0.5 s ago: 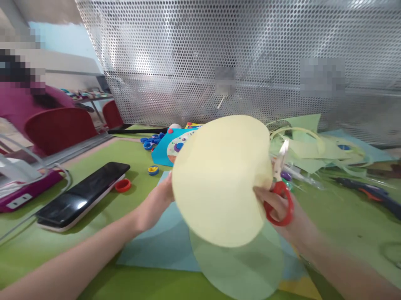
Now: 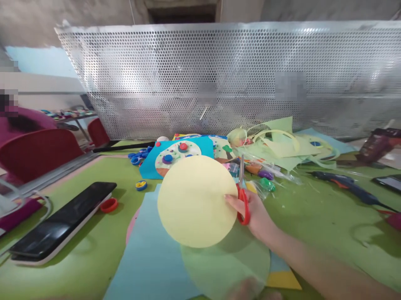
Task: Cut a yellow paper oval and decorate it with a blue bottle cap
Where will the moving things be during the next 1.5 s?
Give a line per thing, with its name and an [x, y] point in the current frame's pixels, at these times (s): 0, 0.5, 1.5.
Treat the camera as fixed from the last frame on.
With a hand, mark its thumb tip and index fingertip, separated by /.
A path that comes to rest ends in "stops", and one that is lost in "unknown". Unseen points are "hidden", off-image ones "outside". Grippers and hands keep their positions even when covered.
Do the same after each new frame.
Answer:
yellow paper oval: [197, 201] [200, 208] [202, 222]
red-handled scissors: [242, 193] [241, 192] [253, 198]
right hand: [232, 197]/[235, 199] [233, 196]/[232, 198] [235, 205]/[247, 206]

